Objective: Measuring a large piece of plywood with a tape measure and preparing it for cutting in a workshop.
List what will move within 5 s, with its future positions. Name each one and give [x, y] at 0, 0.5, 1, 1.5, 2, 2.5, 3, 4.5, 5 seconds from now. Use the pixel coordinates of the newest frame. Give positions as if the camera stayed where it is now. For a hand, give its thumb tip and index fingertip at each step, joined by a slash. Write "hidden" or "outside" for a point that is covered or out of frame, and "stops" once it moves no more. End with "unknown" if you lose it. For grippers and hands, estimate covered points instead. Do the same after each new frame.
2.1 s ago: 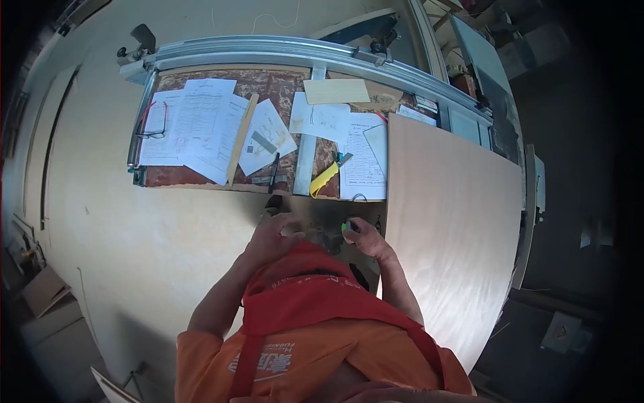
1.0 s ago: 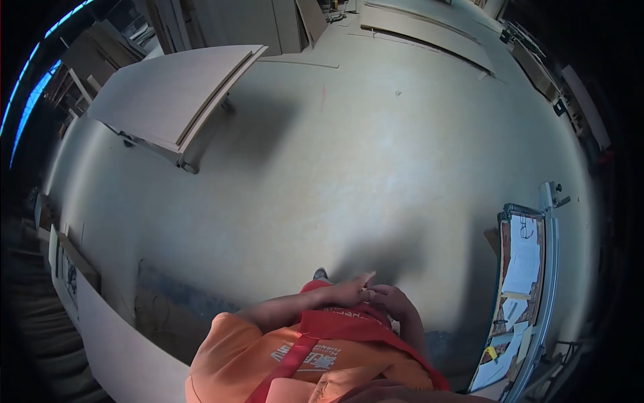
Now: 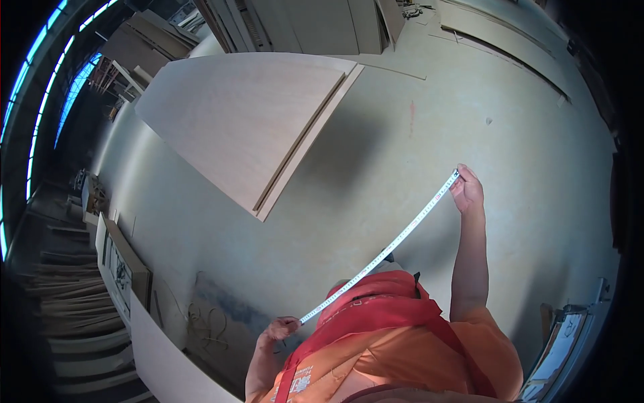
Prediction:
tape measure: [293, 324] [241, 220] [236, 205] [240, 207] [238, 206] [238, 206] [237, 206] [291, 279] [405, 348]
left hand: [298, 324]/[300, 325] [245, 217]/[246, 222] [239, 199]/[240, 202] [242, 203]/[241, 209] [241, 203]/[240, 208] [240, 203]/[237, 207] [239, 203]/[237, 207] [313, 277]/[306, 247] [400, 364]/[415, 346]
right hand: [461, 165]/[458, 165] [390, 209]/[387, 217] [384, 239]/[379, 244] [378, 234]/[376, 241] [362, 223]/[365, 232] [361, 224]/[364, 233] [358, 224]/[361, 233] [364, 334]/[365, 335] [388, 389]/[388, 378]

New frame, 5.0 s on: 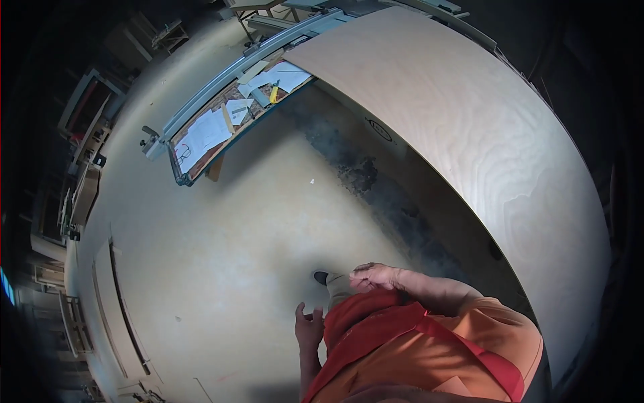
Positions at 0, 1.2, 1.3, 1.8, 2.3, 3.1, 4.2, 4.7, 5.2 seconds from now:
tape measure: [308, 318] [305, 134] [300, 126] [275, 114] [256, 153] [213, 201] [298, 340] [385, 311] [423, 354]
left hand: [319, 308]/[303, 306] [294, 127]/[296, 130] [292, 120]/[294, 123] [284, 113]/[283, 121] [257, 148]/[254, 154] [209, 197]/[217, 203] [294, 336]/[297, 331] [378, 314]/[379, 313] [419, 357]/[420, 355]
right hand: [351, 275]/[351, 278] [295, 131]/[298, 137] [291, 123]/[293, 130] [277, 93]/[273, 104] [257, 151]/[260, 152] [198, 182]/[198, 182] [250, 354]/[251, 353] outside outside

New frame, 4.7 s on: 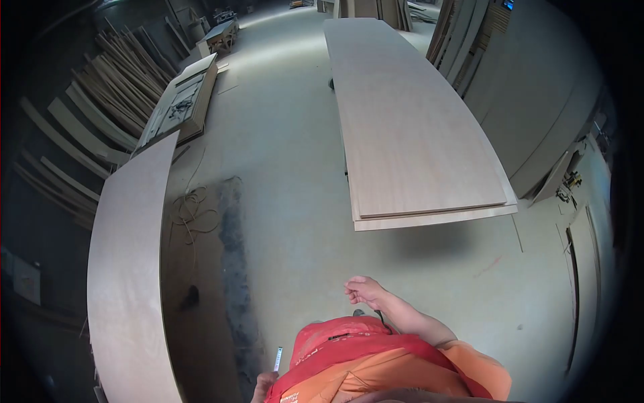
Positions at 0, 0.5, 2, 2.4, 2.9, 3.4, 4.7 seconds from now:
tape measure: [274, 375] [264, 301] [248, 125] [277, 115] [313, 104] [296, 135] [309, 366]
left hand: [280, 376]/[280, 375] [269, 300]/[268, 300] [254, 127]/[253, 129] [285, 106]/[284, 106] [311, 106]/[308, 106] [294, 136]/[294, 137] [452, 352]/[444, 353]
right hand: [347, 286]/[347, 288] [310, 216]/[309, 220] [287, 84]/[285, 87] [303, 85]/[300, 88] [291, 120]/[289, 120] [274, 140]/[275, 139] [318, 362]/[314, 356]

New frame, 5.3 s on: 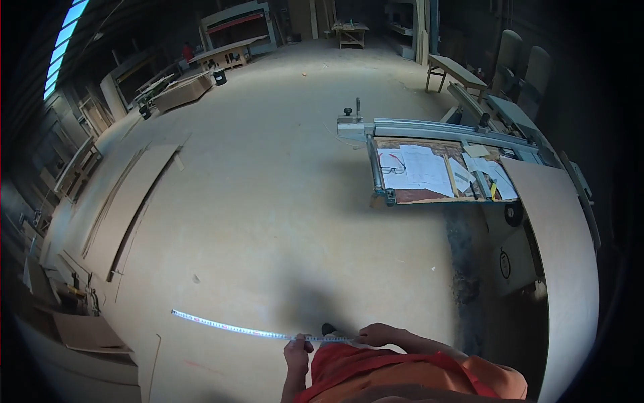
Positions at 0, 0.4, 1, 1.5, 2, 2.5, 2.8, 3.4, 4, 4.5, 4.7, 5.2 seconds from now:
tape measure: [362, 340] [334, 237] [263, 151] [296, 104] [287, 88] [285, 74] [282, 64] [273, 57] [282, 45] [278, 43] [278, 42] [281, 37]
left hand: [298, 335]/[308, 339] [205, 212]/[214, 215] [247, 153]/[253, 156] [244, 106]/[249, 108] [254, 85]/[258, 87] [257, 80]/[260, 81] [259, 68]/[262, 69] [262, 58]/[264, 59] [256, 50]/[258, 51] [268, 42]/[269, 44] stops
right hand: [358, 342]/[362, 342] [333, 247]/[337, 253] [260, 151]/[266, 157] [292, 106]/[296, 111] [285, 88]/[287, 92] [282, 74]/[286, 76] [280, 64]/[282, 66] [272, 55]/[274, 57] [282, 49]/[283, 50] [278, 45]/[278, 46] [277, 43]/[278, 44] [284, 42]/[284, 43]

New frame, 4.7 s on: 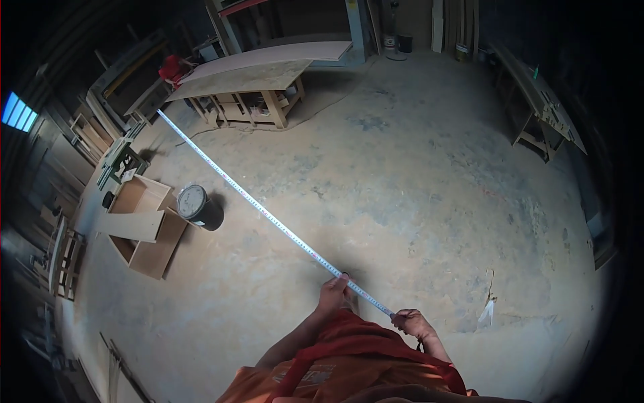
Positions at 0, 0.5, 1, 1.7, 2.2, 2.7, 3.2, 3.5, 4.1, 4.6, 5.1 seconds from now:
tape measure: [399, 319] [428, 216] [418, 130] [394, 71] [405, 50] [371, 50] [375, 41] [355, 52] [312, 55] [299, 60] [325, 59]
left hand: [343, 275]/[352, 282] [340, 146]/[347, 152] [349, 92]/[354, 95] [358, 68]/[362, 70] [340, 56]/[345, 57] [339, 50]/[343, 51] [310, 56]/[314, 56] [304, 59]/[309, 59] [296, 77]/[300, 76] stops
right hand: [393, 316]/[394, 323] [428, 234]/[427, 239] [423, 152]/[425, 156] [397, 75]/[398, 78] [414, 66]/[415, 66] [369, 52]/[373, 55] [386, 55]/[389, 57] [352, 53]/[354, 55] [307, 57]/[309, 57] [294, 61]/[296, 61] [321, 60]/[323, 61]

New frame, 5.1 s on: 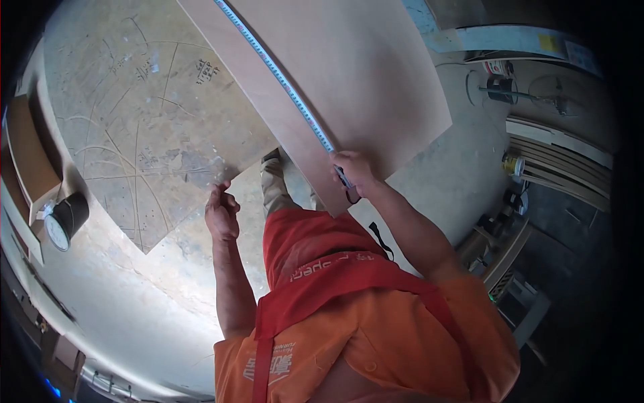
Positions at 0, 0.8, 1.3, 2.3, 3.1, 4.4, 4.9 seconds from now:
tape measure: [343, 173] [360, 217] [347, 199] [369, 231] [432, 243] [458, 128] [457, 125]
left hand: [214, 189]/[229, 186] [265, 214]/[274, 215] [272, 202]/[281, 204] [305, 188]/[309, 192] [430, 243]/[428, 236] [452, 125]/[443, 122] [448, 123]/[438, 118]
right hand: [332, 160]/[332, 171] [356, 212]/[353, 217] [341, 198]/[338, 206] [368, 227]/[364, 233] [445, 241]/[439, 236] [438, 116]/[432, 115] [433, 114]/[429, 111]

